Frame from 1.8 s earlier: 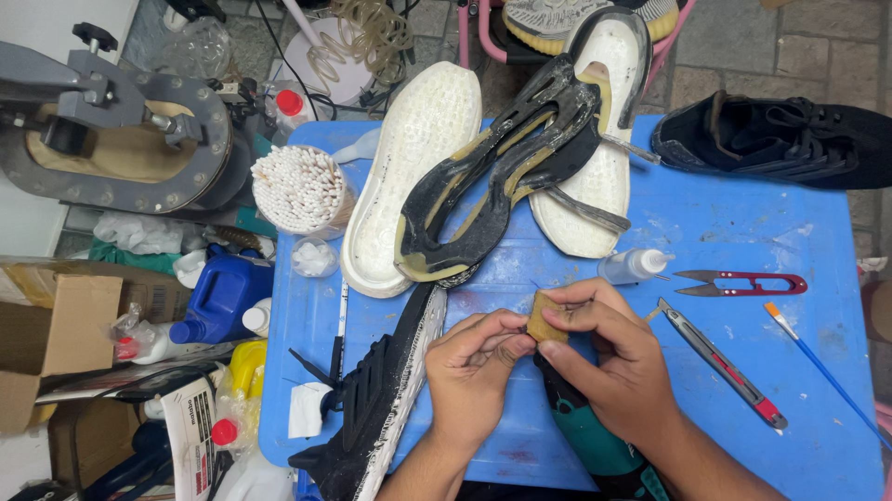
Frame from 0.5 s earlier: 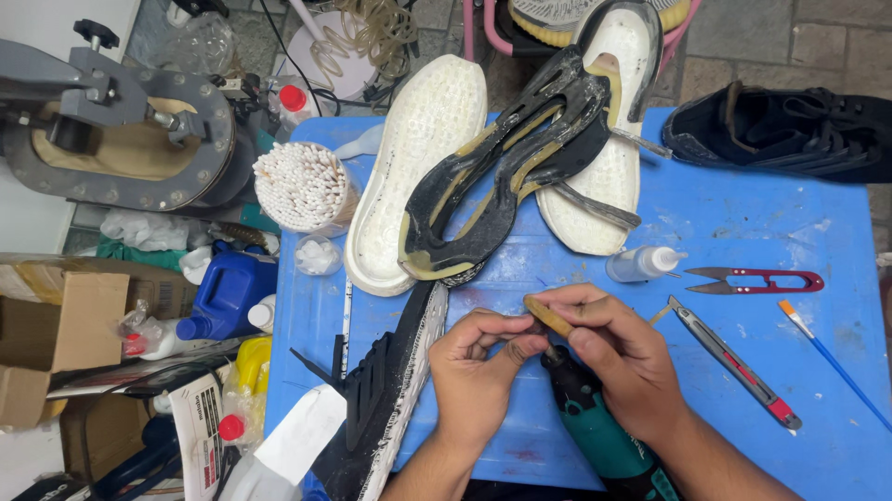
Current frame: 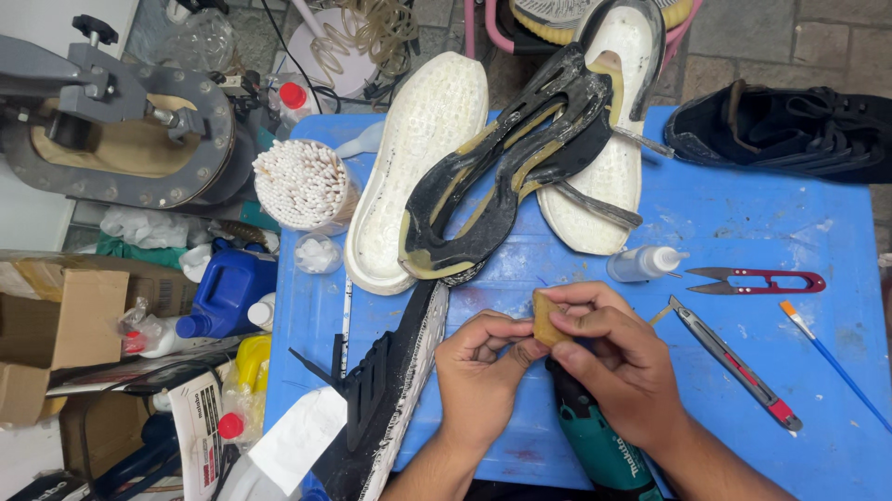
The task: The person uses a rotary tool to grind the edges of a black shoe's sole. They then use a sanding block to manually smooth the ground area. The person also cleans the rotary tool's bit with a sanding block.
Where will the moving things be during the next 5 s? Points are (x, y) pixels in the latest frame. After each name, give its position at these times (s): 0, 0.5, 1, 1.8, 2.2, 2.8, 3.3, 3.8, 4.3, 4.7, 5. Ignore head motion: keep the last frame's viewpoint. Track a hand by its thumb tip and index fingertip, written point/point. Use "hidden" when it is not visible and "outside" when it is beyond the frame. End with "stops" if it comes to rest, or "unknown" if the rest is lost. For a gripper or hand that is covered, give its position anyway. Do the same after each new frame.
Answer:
teal and black Makita rotary tool: (592, 433) (592, 435) (591, 428) (584, 435) (584, 434) (588, 432) (590, 427) (580, 425) (572, 434) stops
tan sanding block: (546, 319) (545, 313) (566, 302) (542, 316) (545, 309) (552, 322) (556, 302) (558, 308) (542, 317) (550, 308) (550, 312)
left hand: (541, 342)/(530, 329) (536, 341)/(529, 325) (538, 337)/(532, 314) (529, 344)/(522, 322) (537, 345)/(529, 323) (540, 343)/(534, 321) (544, 344)/(538, 331) (544, 340)/(534, 307) (535, 339)/(530, 322) (546, 349)/(534, 325) (537, 341)/(541, 328)
right hand: (564, 351)/(556, 324) (559, 344)/(550, 321) (587, 329)/(577, 303) (549, 354)/(547, 322) (558, 341)/(552, 321) (559, 358)/(565, 334) (566, 335)/(572, 322) (592, 318)/(580, 311) (573, 321)/(553, 320) (570, 341)/(563, 322) (569, 344)/(565, 327)

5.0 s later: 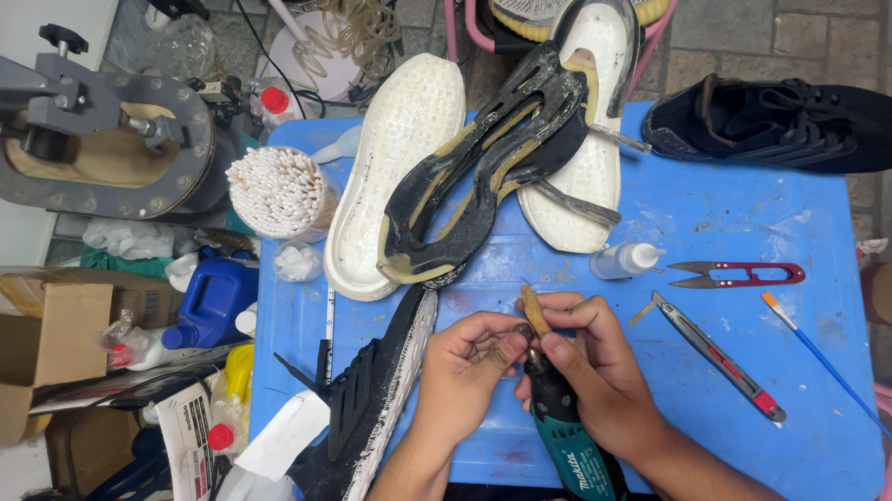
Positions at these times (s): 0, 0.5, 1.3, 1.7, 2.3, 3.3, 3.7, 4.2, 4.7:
teal and black Makita rotary tool: (563, 436) (561, 435) (560, 438) (563, 441) (552, 438) (554, 440) (552, 440) stops
tan sanding block: (534, 310) (533, 316) (535, 308) (539, 308) (528, 322) (535, 317) (529, 309) (522, 320) (519, 326)
right hand: (553, 343)/(549, 325) (544, 352)/(545, 331) (548, 335)/(551, 322) (548, 331)/(550, 322) (541, 356)/(543, 332) (545, 346)/(553, 329) (541, 337)/(541, 327) (530, 346)/(531, 341) (532, 358)/(533, 338)

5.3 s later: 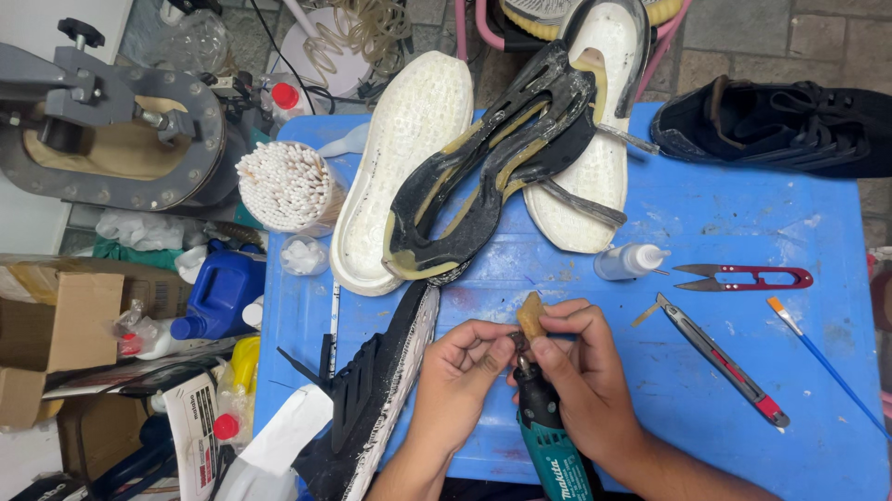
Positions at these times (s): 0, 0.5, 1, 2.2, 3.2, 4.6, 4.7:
tan sanding block: (531, 316) (520, 331) (529, 320) (525, 328) (525, 334) (533, 343) (516, 348)
right hand: (542, 346)/(545, 327) (530, 363)/(534, 346) (543, 344)/(543, 332) (534, 356)/(543, 344) (532, 366)/(542, 343) (542, 357)/(532, 324) (532, 361)/(518, 328)

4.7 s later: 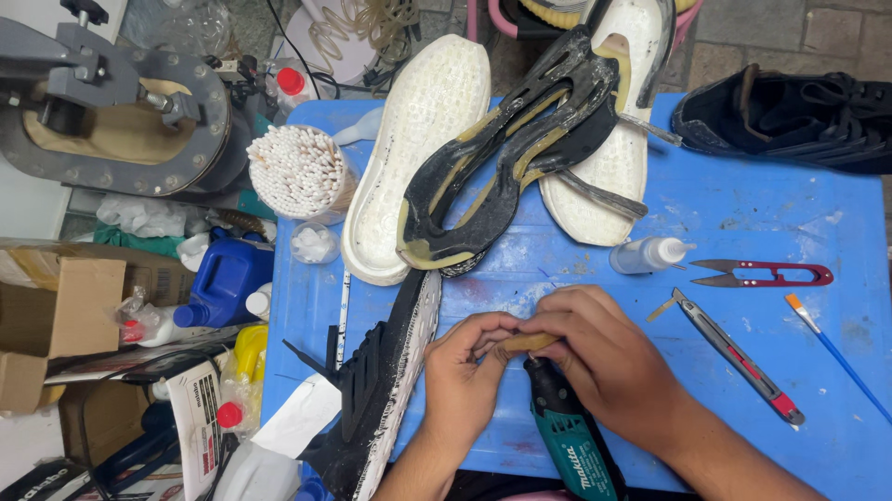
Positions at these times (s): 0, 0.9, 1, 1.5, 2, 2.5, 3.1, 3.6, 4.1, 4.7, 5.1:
tan sanding block: (528, 341) (541, 320) (528, 327) (525, 321) (528, 322) (538, 320) (538, 320) (533, 325) stops
right hand: (544, 354)/(531, 321) (553, 320)/(543, 304) (543, 330)/(534, 314) (539, 326)/(528, 308) (541, 326)/(530, 308) (550, 322)/(539, 302) (547, 322)/(540, 306) (542, 327)/(533, 308) (544, 324)/(535, 309) (550, 328)/(537, 312) (541, 328)/(531, 315)

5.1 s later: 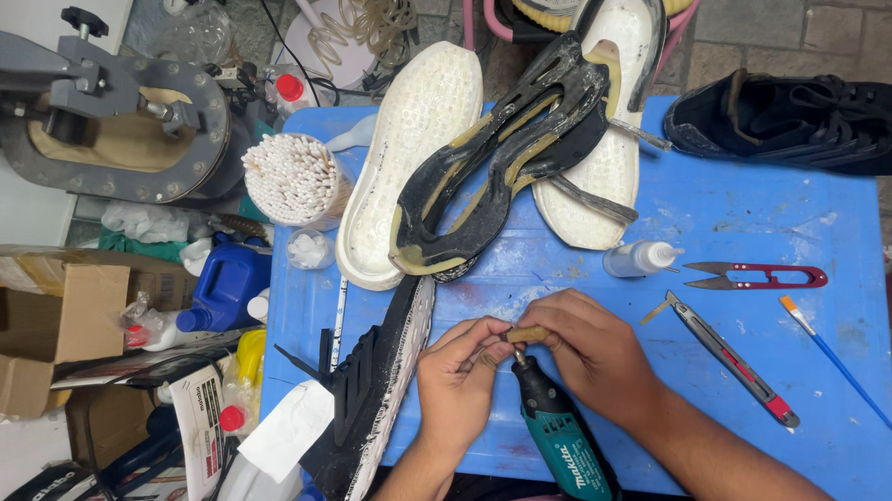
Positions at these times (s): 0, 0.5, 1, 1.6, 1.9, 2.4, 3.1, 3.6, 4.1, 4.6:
teal and black Makita rotary tool: (555, 427) (559, 429) (559, 430) (555, 430) (552, 428) (555, 433) (554, 430) (549, 444) (626, 428) (618, 390)
tan sanding block: (527, 334) (522, 335) (527, 327) (533, 328) (545, 325) (534, 329) (563, 320) (600, 403) (647, 360) (631, 342)
left hand: (508, 345)/(510, 324) (510, 345)/(509, 324) (512, 347)/(509, 324) (510, 347)/(509, 324) (508, 345)/(509, 322) (514, 352)/(510, 329) (509, 354)/(509, 320) (517, 357)/(522, 334) (522, 364)/(515, 337) (499, 353)/(516, 332)
right hand: (537, 333)/(526, 320) (535, 339)/(521, 319) (533, 335)/(525, 318) (536, 338)/(528, 317) (545, 339)/(541, 316) (533, 339)/(529, 315) (557, 339)/(555, 311) (607, 411)/(591, 389) (644, 375)/(635, 357) (633, 359)/(637, 329)

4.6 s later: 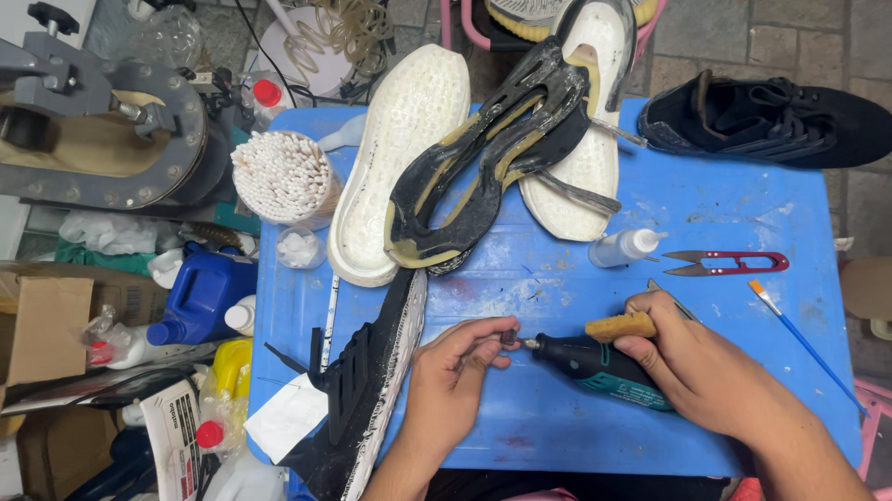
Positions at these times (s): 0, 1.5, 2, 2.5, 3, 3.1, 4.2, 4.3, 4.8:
teal and black Makita rotary tool: (610, 373) (585, 355) (592, 354) (591, 362) (580, 354) (580, 348) (576, 349) (573, 359) (573, 371)
tan sanding block: (620, 327) (528, 335) (540, 346) (536, 349) (531, 335) (534, 321) (531, 323) (527, 338) (526, 349)
left hand: (496, 343)/(511, 322) (501, 343)/(503, 327) (500, 338)/(515, 329) (502, 332)/(520, 338) (504, 336)/(516, 343) (503, 337)/(515, 344) (503, 339)/(514, 346) stops
right hand: (623, 342)/(625, 315) (526, 373)/(527, 327) (544, 387)/(528, 336) (543, 389)/(528, 340) (534, 375)/(521, 344) (534, 357)/(529, 328) (529, 360)/(518, 331) (532, 377)/(517, 348) (535, 391)/(518, 358)

